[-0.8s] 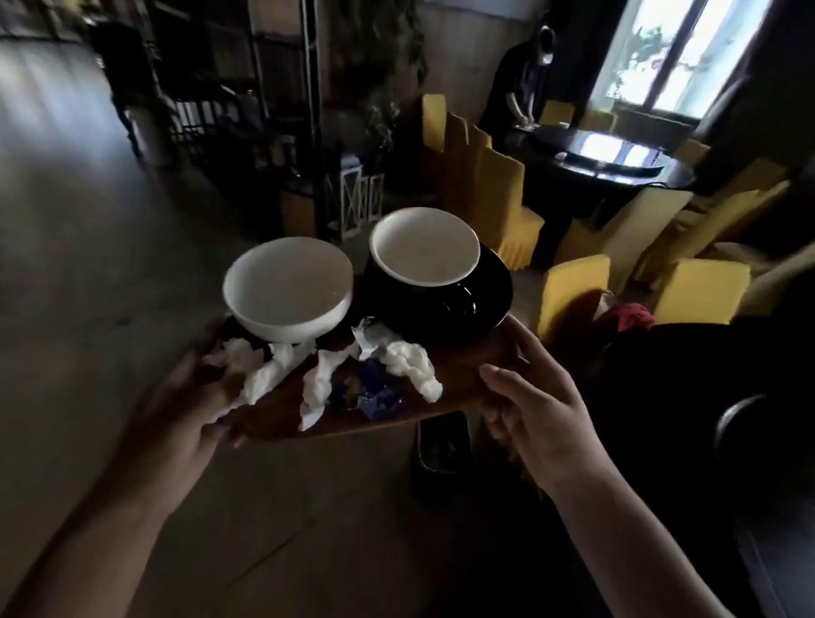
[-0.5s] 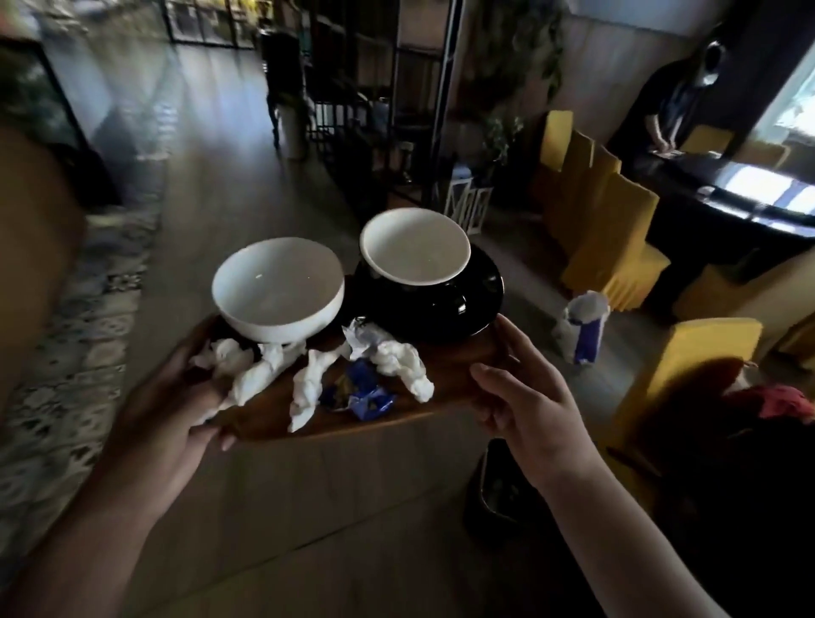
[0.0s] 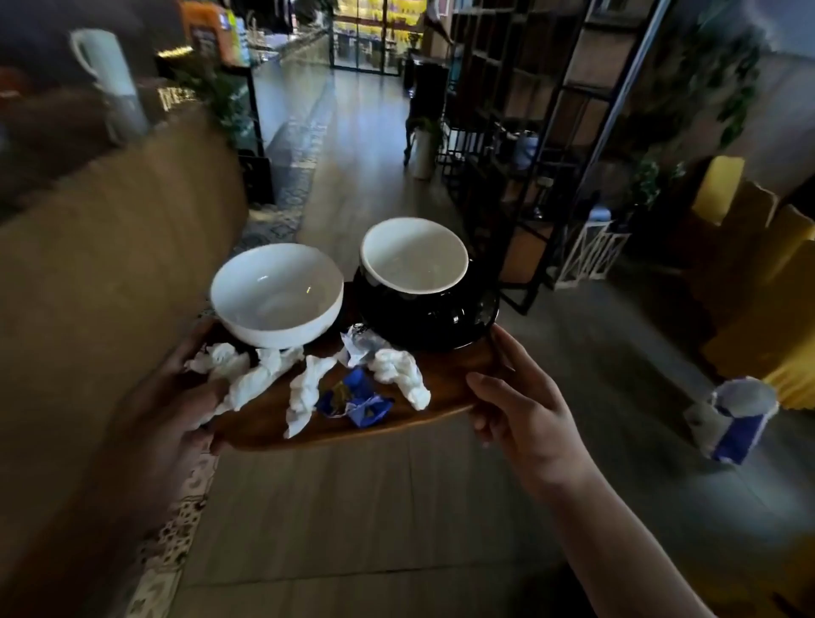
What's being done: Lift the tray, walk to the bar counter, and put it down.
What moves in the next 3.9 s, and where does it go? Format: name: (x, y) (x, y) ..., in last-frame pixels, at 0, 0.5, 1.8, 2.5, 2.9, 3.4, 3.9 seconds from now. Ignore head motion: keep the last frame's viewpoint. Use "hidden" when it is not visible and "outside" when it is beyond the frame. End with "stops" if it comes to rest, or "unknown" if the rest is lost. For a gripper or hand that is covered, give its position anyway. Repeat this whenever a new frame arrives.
wooden tray with dishes and wrappers: (366, 384) (194, 316) outside outside outside outside outside

